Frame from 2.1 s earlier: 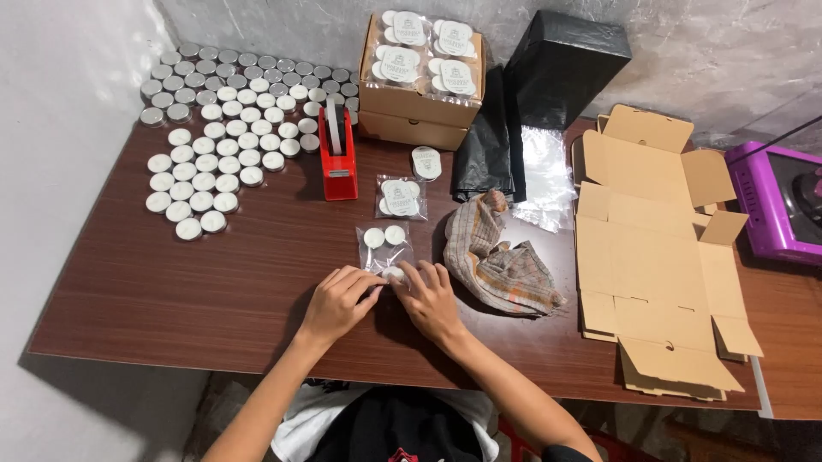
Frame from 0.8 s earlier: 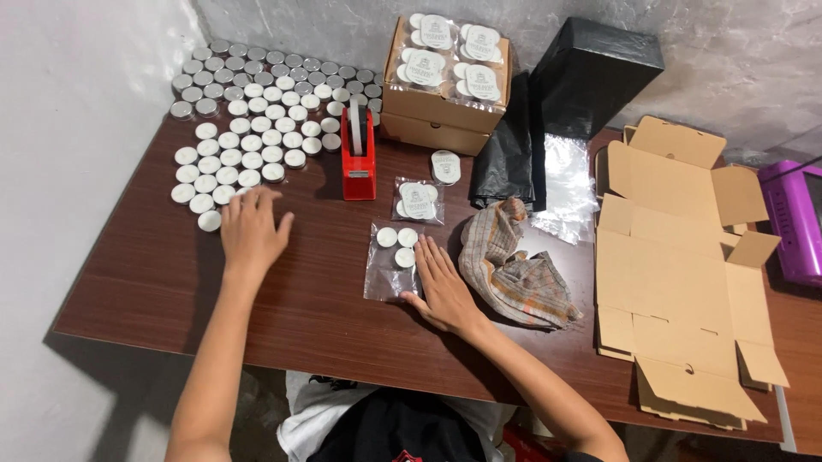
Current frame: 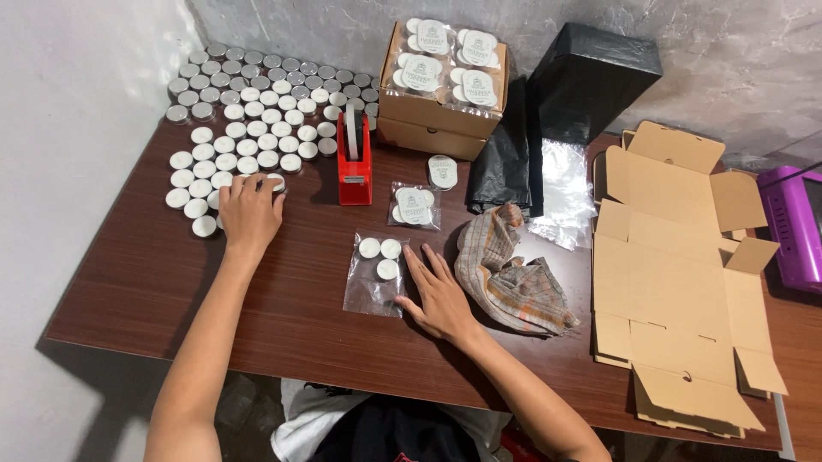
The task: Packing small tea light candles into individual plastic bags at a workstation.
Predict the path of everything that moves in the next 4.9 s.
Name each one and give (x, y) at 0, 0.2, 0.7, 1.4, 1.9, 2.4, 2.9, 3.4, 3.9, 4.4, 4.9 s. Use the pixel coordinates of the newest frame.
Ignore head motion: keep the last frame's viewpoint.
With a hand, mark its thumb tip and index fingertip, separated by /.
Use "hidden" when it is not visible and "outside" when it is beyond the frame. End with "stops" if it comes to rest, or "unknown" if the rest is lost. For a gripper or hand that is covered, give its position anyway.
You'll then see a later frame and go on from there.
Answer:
white tea light candle: (274, 182) (275, 186) (325, 190) (450, 236) (449, 241) (447, 237) (447, 235) (446, 238) stops
plaid cloth rag: (507, 276) (507, 276) (509, 274) (494, 286) stops
left hand: (281, 196)/(277, 183) (282, 198)/(278, 187) (332, 202)/(324, 181) (446, 246)/(449, 225) (442, 246)/(450, 230) (445, 248)/(447, 226) (449, 244)/(446, 225) (449, 245)/(450, 226) (447, 249)/(456, 233) stops
right hand: (393, 298)/(405, 250) (397, 297)/(402, 254) (473, 249)/(490, 220) (456, 246)/(452, 235) (456, 248)/(449, 237) (455, 246)/(447, 234) (449, 252)/(448, 255) (450, 251)/(451, 251) (457, 244)/(456, 236) (456, 244)/(453, 235) (450, 248)/(445, 243)

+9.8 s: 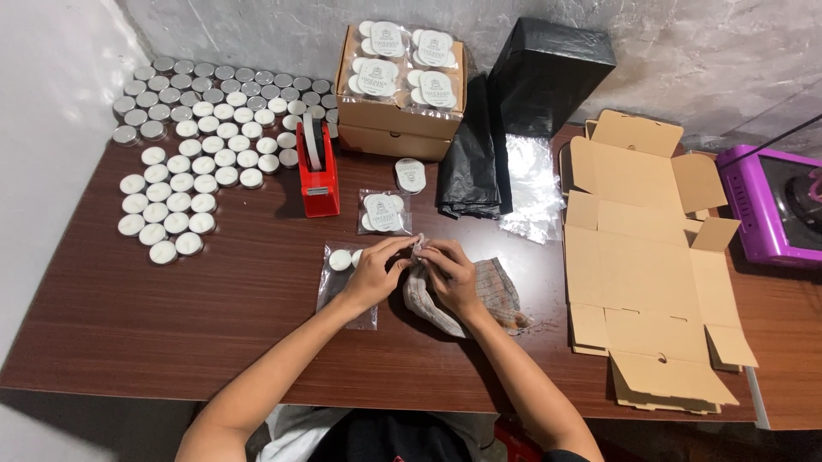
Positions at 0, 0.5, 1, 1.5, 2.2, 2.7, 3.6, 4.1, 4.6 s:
right hand: (423, 255)/(418, 251) (421, 255)/(423, 231) (413, 261)/(417, 254) (422, 250)/(418, 242) (416, 261)/(418, 254) (425, 252)/(420, 248) (415, 261)/(408, 253) (414, 263)/(409, 247) (418, 261)/(413, 244)

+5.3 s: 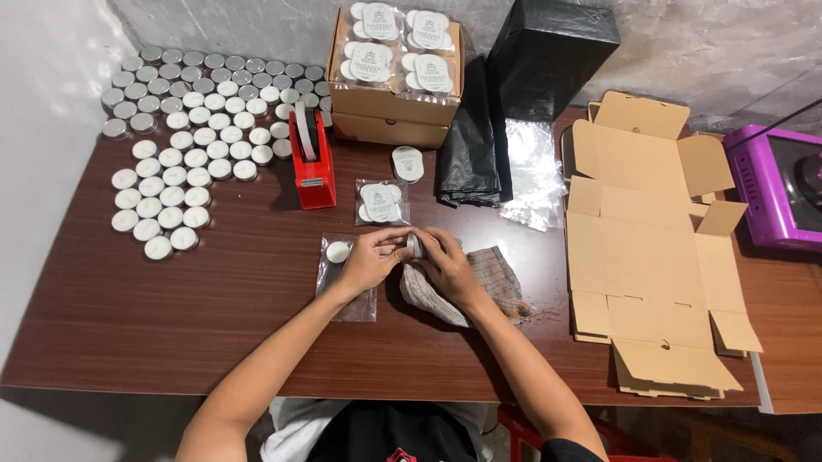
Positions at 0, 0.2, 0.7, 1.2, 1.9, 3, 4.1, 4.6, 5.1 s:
clear plastic bag: (345, 277) (345, 277) (345, 277) (345, 277) (345, 277) (370, 284) (384, 273) stops
white tea light candle: (414, 244) (414, 244) (414, 243) (414, 243) (397, 236) (383, 276) (401, 276) (385, 290) (375, 276)
plaid cloth rag: (462, 284) (463, 284) (463, 283) (463, 283) (460, 286) (482, 276) stops
left hand: (415, 248)/(413, 224) (418, 248)/(418, 224) (417, 246)/(418, 225) (416, 247)/(418, 230) (398, 240)/(401, 221) (372, 310)/(368, 275) (356, 295)/(356, 288) (365, 294)/(366, 288) (364, 294)/(364, 289)
right hand: (415, 255)/(415, 231) (414, 255)/(416, 231) (424, 252)/(424, 243) (425, 246)/(414, 234) (415, 275)/(414, 261) (382, 282)/(379, 273) (398, 289)/(397, 280) (384, 300)/(379, 295) (378, 300)/(383, 300)

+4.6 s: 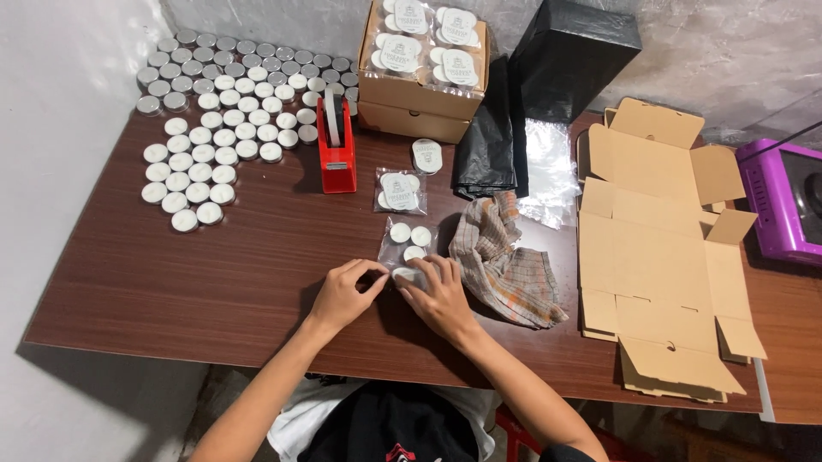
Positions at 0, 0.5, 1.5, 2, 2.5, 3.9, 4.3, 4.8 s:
white tea light candle: (403, 276) (394, 262) (391, 249) stops
white printed label card: (426, 155) (426, 155) (426, 155) (426, 155) (429, 153) (403, 267) (417, 274) (388, 329)
left hand: (386, 277)/(386, 272) (384, 277)/(385, 272) (379, 282)/(376, 268) (379, 243)/(370, 244) (376, 243)/(369, 245) (388, 257)/(395, 260) (389, 286)/(389, 268) (387, 282)/(381, 280)
right hand: (403, 285)/(399, 279) (397, 283)/(402, 284) (409, 279)/(406, 256) (444, 169)/(455, 169) (437, 162)/(446, 160) (406, 257)/(407, 232) (425, 286)/(422, 283) (402, 343)/(402, 342)

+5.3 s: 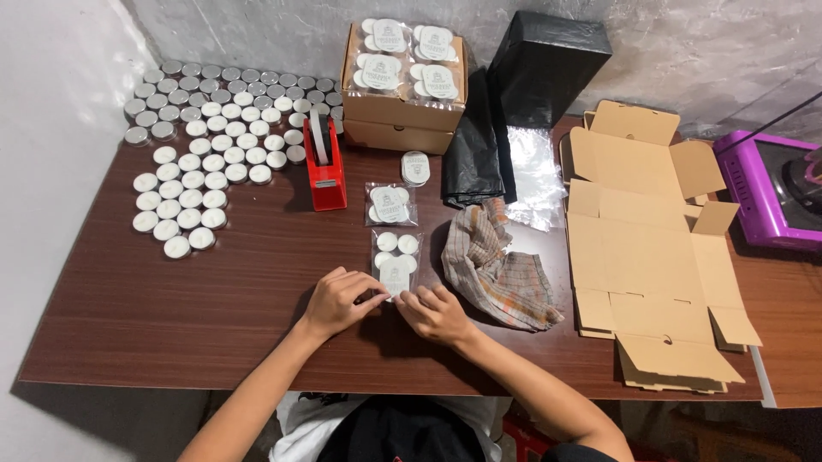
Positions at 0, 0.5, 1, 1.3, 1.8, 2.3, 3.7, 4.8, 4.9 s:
clear plastic bag: (394, 266) (395, 259) (395, 257) (395, 259) (396, 261) (396, 261) (394, 287) (388, 282) (391, 280)
white tea light candle: (381, 261) (381, 261) (381, 261) (381, 261) (381, 261) (381, 261) (382, 284) (381, 270) (381, 270)
white tea light candle: (407, 263) hidden hidden hidden hidden hidden (405, 284) (402, 271) (403, 271)
white printed label card: (394, 277) (400, 244) (403, 246) (400, 246) (395, 249) (396, 248) hidden hidden hidden
left hand: (387, 295)/(384, 293) (388, 292)/(385, 289) (388, 291)/(386, 290) (389, 291)/(385, 291) (390, 293)/(385, 292) (391, 294)/(387, 293) (371, 263)/(371, 264) (364, 255)/(367, 241) (365, 255)/(371, 246)
right hand: (400, 304)/(402, 303) (400, 276)/(406, 274) (401, 280)/(406, 274) (394, 291)/(401, 267) (406, 279)/(404, 273) (404, 274)/(407, 273) (426, 268)/(425, 267) (417, 258)/(420, 244) (417, 257)/(418, 243)

